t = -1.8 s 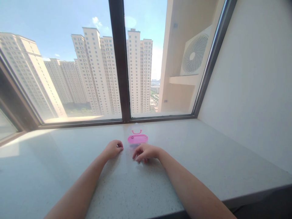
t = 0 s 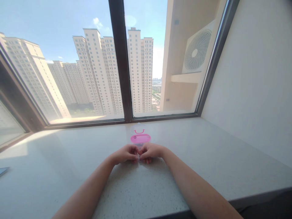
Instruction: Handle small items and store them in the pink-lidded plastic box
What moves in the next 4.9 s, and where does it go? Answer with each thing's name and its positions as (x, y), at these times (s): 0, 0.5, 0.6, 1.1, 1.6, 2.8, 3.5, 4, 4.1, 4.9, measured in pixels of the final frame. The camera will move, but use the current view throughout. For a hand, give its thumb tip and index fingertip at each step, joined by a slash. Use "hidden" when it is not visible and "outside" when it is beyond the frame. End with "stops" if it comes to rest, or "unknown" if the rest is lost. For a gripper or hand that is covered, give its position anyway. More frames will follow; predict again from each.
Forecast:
left hand: (139, 159)/(140, 156) (137, 162)/(134, 160) (137, 162)/(135, 161) (137, 160)/(135, 160) stops

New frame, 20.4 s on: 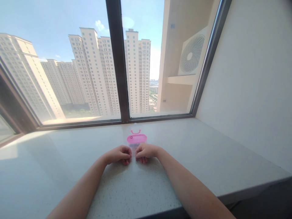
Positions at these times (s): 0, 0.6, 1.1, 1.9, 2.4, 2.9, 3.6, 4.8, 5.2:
left hand: (132, 158)/(131, 158) (132, 157)/(131, 158) (131, 158)/(131, 158) (132, 158)/(131, 158) (133, 158)/(132, 159) (136, 154)/(135, 155) (135, 153)/(135, 154) (135, 152)/(136, 153) (135, 151)/(136, 151)
right hand: (138, 158)/(137, 161) (138, 160)/(138, 161) (138, 160)/(138, 161) (138, 160)/(138, 161) (137, 160)/(137, 161) (136, 156)/(135, 159) (137, 152)/(136, 158) stops

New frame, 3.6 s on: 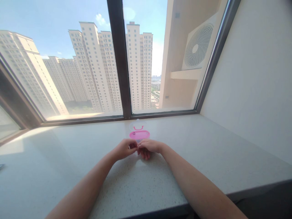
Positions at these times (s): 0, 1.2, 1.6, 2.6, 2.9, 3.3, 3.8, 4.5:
small elastic hair tie: (137, 147) (138, 147) (138, 147) (128, 134) (130, 134) (130, 134) (133, 133) (134, 132)
left hand: (138, 149)/(138, 150) (138, 148)/(138, 149) (138, 147)/(139, 147) (128, 133)/(129, 133) (129, 134)/(130, 135) (130, 134)/(130, 135) (132, 134)/(133, 137) (132, 134)/(133, 134)

